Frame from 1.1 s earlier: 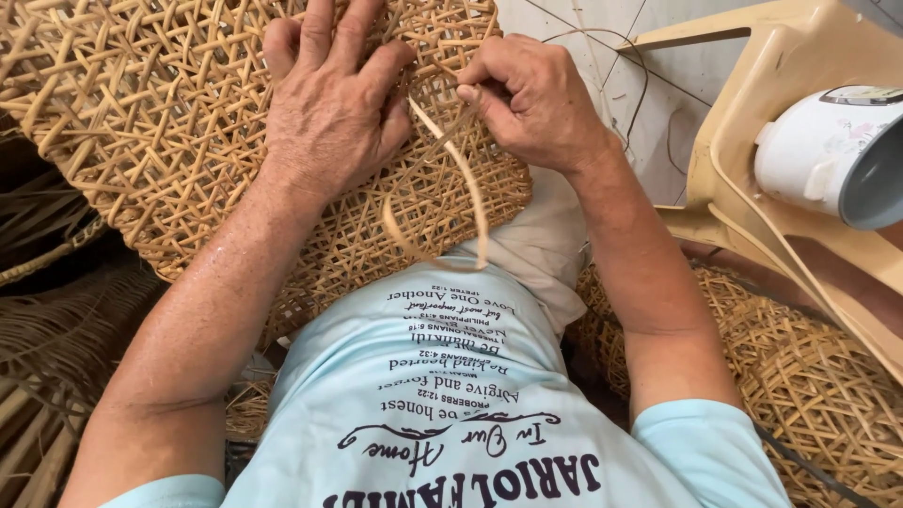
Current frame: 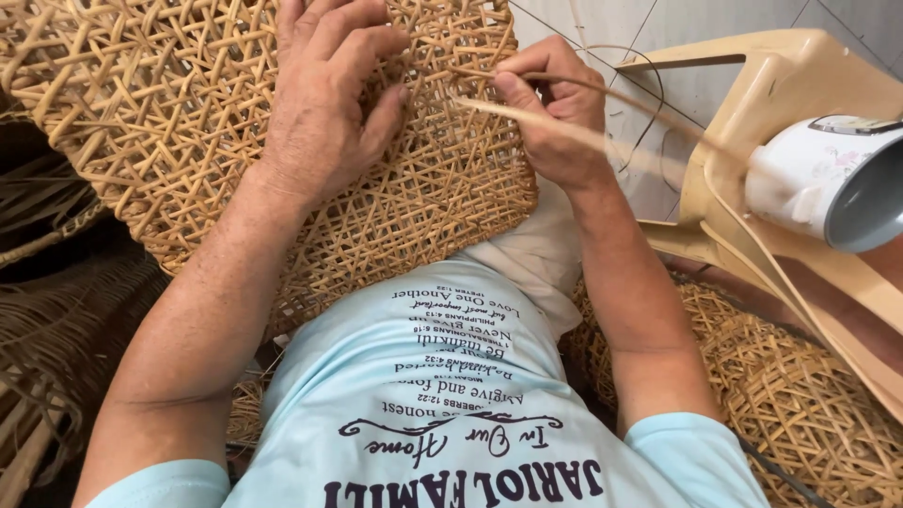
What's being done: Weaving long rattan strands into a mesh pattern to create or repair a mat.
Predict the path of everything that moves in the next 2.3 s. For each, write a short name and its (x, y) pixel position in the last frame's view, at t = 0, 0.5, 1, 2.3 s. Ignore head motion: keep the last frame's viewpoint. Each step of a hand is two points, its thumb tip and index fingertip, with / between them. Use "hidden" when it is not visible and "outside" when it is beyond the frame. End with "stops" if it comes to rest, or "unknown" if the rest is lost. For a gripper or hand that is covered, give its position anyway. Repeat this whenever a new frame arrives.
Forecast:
long rattan strand: (705, 162) (689, 213) (658, 325) (567, 349)
left hand: (403, 90)/(404, 41) (382, 73)/(382, 50) (427, 161)/(454, 132) (405, 303)/(400, 303)
right hand: (493, 79)/(503, 83) (480, 92)/(491, 93) (538, 144)/(546, 139) (481, 309)/(442, 316)

